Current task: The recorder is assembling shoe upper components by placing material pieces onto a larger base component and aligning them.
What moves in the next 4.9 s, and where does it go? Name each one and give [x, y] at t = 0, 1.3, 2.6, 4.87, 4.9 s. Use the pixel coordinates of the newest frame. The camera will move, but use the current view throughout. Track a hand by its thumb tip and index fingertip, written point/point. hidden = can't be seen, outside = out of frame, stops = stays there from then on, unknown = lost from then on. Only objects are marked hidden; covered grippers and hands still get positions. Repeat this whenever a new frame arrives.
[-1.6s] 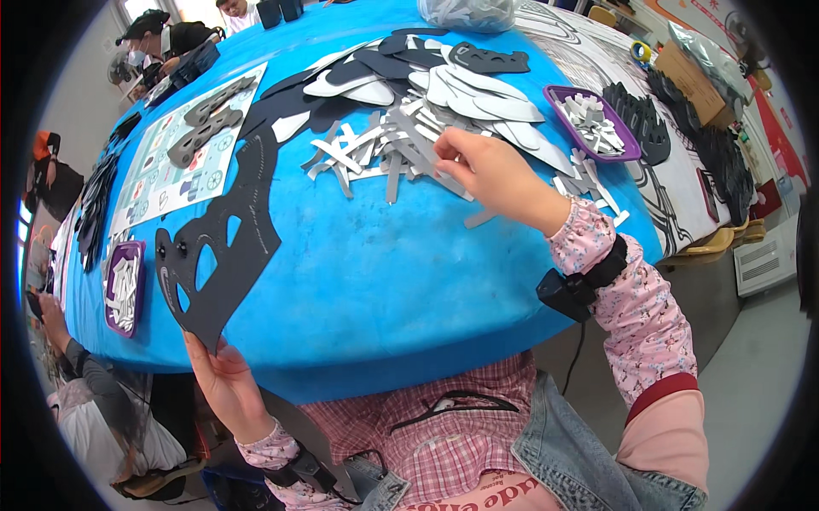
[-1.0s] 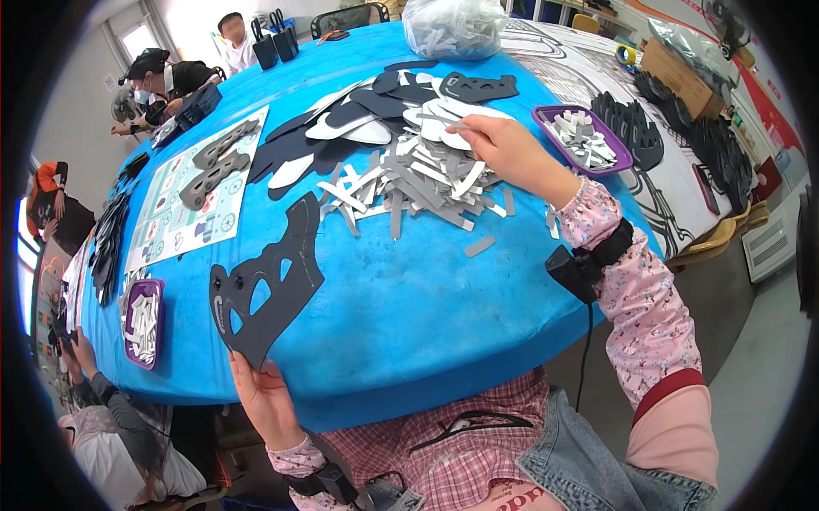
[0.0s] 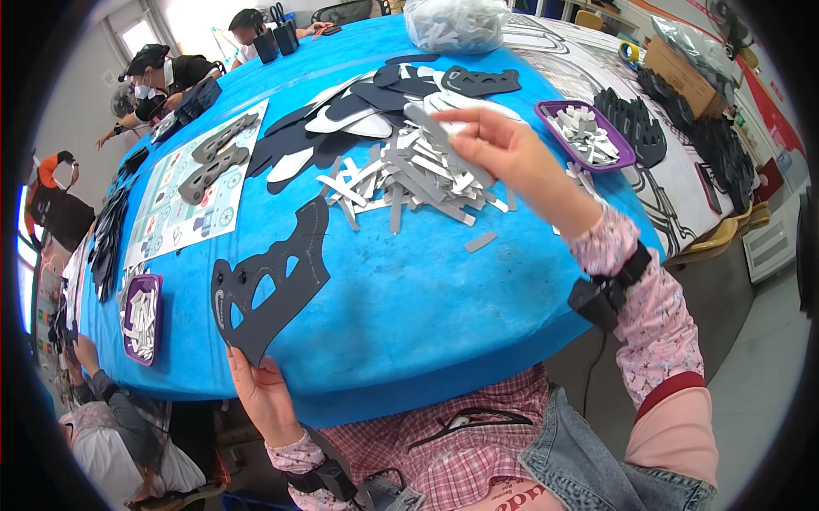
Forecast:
black shoe upper panel with cutouts: [275, 284] [375, 269] [505, 258] [488, 299] [488, 298]
long gray and white strip: [443, 141] [475, 302] hidden [492, 306] [493, 306]
left hand: [231, 349]/[229, 328] [279, 330]/[287, 301] [428, 337]/[436, 312] [405, 357]/[394, 333] [405, 358]/[393, 334]
right hand: [453, 144]/[434, 121] [506, 292]/[502, 287] [580, 237]/[559, 230] [538, 285]/[557, 287] [538, 285]/[558, 287]

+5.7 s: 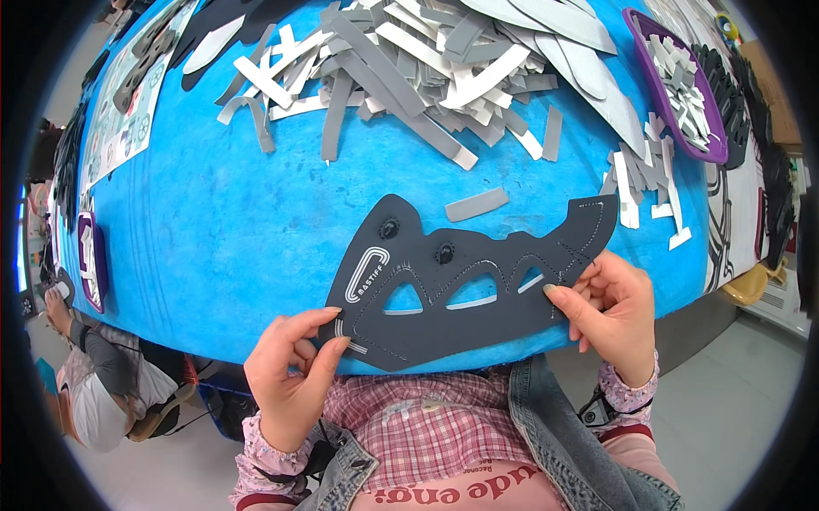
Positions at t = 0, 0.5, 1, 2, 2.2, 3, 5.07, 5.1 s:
black shoe upper panel with cutouts: [468, 287] [469, 287] [469, 285] [466, 284] [457, 284] [460, 290] [449, 281] [449, 281]
left hand: [341, 340]/[326, 310] [342, 340]/[326, 309] [339, 339]/[325, 308] [340, 334]/[328, 304] [346, 333]/[327, 302] [348, 322]/[319, 279] [270, 221]/[281, 196] [285, 224]/[293, 193]
right hand: [547, 290]/[572, 293] [548, 291]/[571, 293] [547, 290]/[571, 294] [538, 288]/[566, 291] [544, 282]/[575, 265] [463, 356]/[470, 302] [405, 308]/[436, 254] [415, 310]/[444, 258]

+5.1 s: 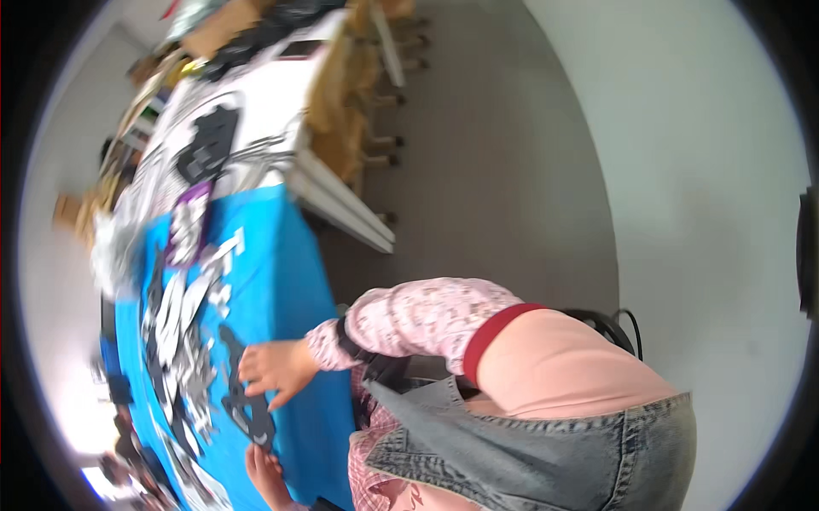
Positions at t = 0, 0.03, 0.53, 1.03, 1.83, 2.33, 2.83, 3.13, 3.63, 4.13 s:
left hand: [254, 444]/[254, 436] [256, 439]/[254, 430] [272, 447]/[277, 440] [263, 462]/[250, 461] [270, 460]/[287, 467] [272, 450]/[264, 453] [317, 391]/[262, 392] [321, 380]/[266, 383] [325, 374]/[266, 374] [321, 406]/[268, 402]
right hand: [275, 410]/[251, 389] [278, 406]/[253, 387] [285, 384]/[256, 377] [280, 378]/[261, 363] [278, 374]/[260, 362] [279, 372]/[258, 360] [301, 395]/[264, 383] [299, 383]/[261, 368] [298, 383]/[259, 368] [299, 406]/[250, 391]

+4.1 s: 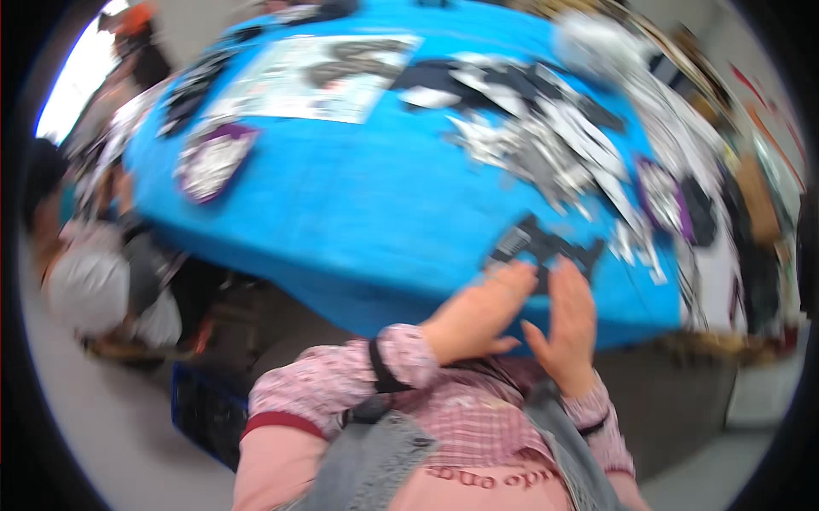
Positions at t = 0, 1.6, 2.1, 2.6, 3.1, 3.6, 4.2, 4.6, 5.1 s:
black shoe upper panel with cutouts: [544, 253] [557, 246] [637, 206] [525, 256] stops
long gray and white strip: hidden hidden [631, 228] [518, 272] [512, 278] [512, 278] [512, 278] [512, 278] hidden
white and black oval fabric pad: [621, 202] [621, 202] [621, 202] [621, 202] [628, 198] [630, 208] [550, 259] [531, 286] [519, 272]
left hand: [511, 335]/[531, 276] [447, 480]/[454, 473] outside [493, 301]/[503, 225] [483, 296]/[508, 226] [633, 398]/[657, 395] [523, 259]/[497, 186] [485, 322]/[491, 260] [474, 294]/[488, 243]
right hand: [524, 318]/[556, 267] [528, 284]/[538, 261] [683, 240]/[676, 235] [635, 233]/[645, 216] [645, 214]/[647, 214] [661, 231]/[660, 227] [583, 275]/[599, 256] [556, 306]/[578, 282] [559, 301]/[569, 273]

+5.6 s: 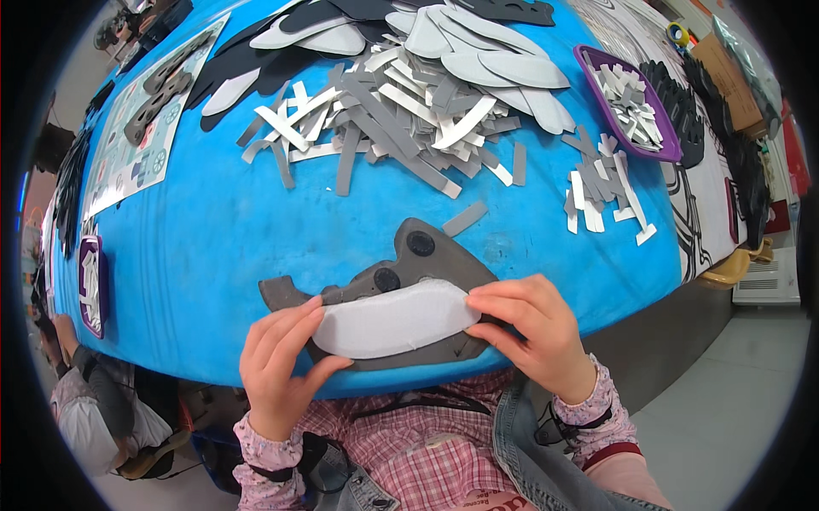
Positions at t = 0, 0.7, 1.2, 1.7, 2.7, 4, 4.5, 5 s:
right hand: [477, 328]/[476, 298] [476, 334]/[467, 303] [474, 332]/[466, 298] [474, 345]/[473, 298] [474, 352]/[475, 300] [520, 333]/[518, 252] [511, 332]/[516, 252] [533, 323]/[526, 247]

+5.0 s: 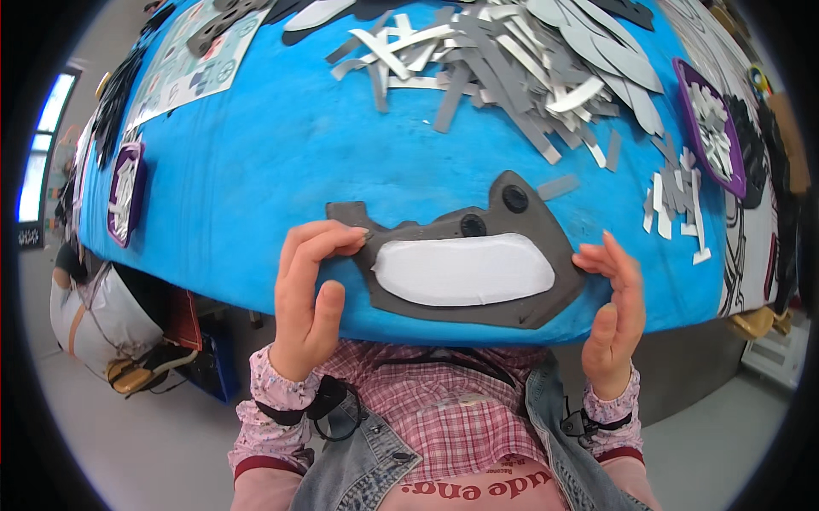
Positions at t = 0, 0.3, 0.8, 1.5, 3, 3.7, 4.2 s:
left hand: [344, 281]/[355, 232] [323, 271]/[352, 235] [402, 305]/[367, 236] [392, 298]/[382, 258] [450, 361]/[441, 273] [437, 327]/[444, 251] [395, 329]/[421, 310]
right hand: [600, 310]/[603, 236] [601, 302]/[605, 234] [577, 298]/[598, 240] [532, 312]/[536, 268] [539, 303]/[540, 270] [456, 331]/[492, 256] [478, 334]/[477, 303]

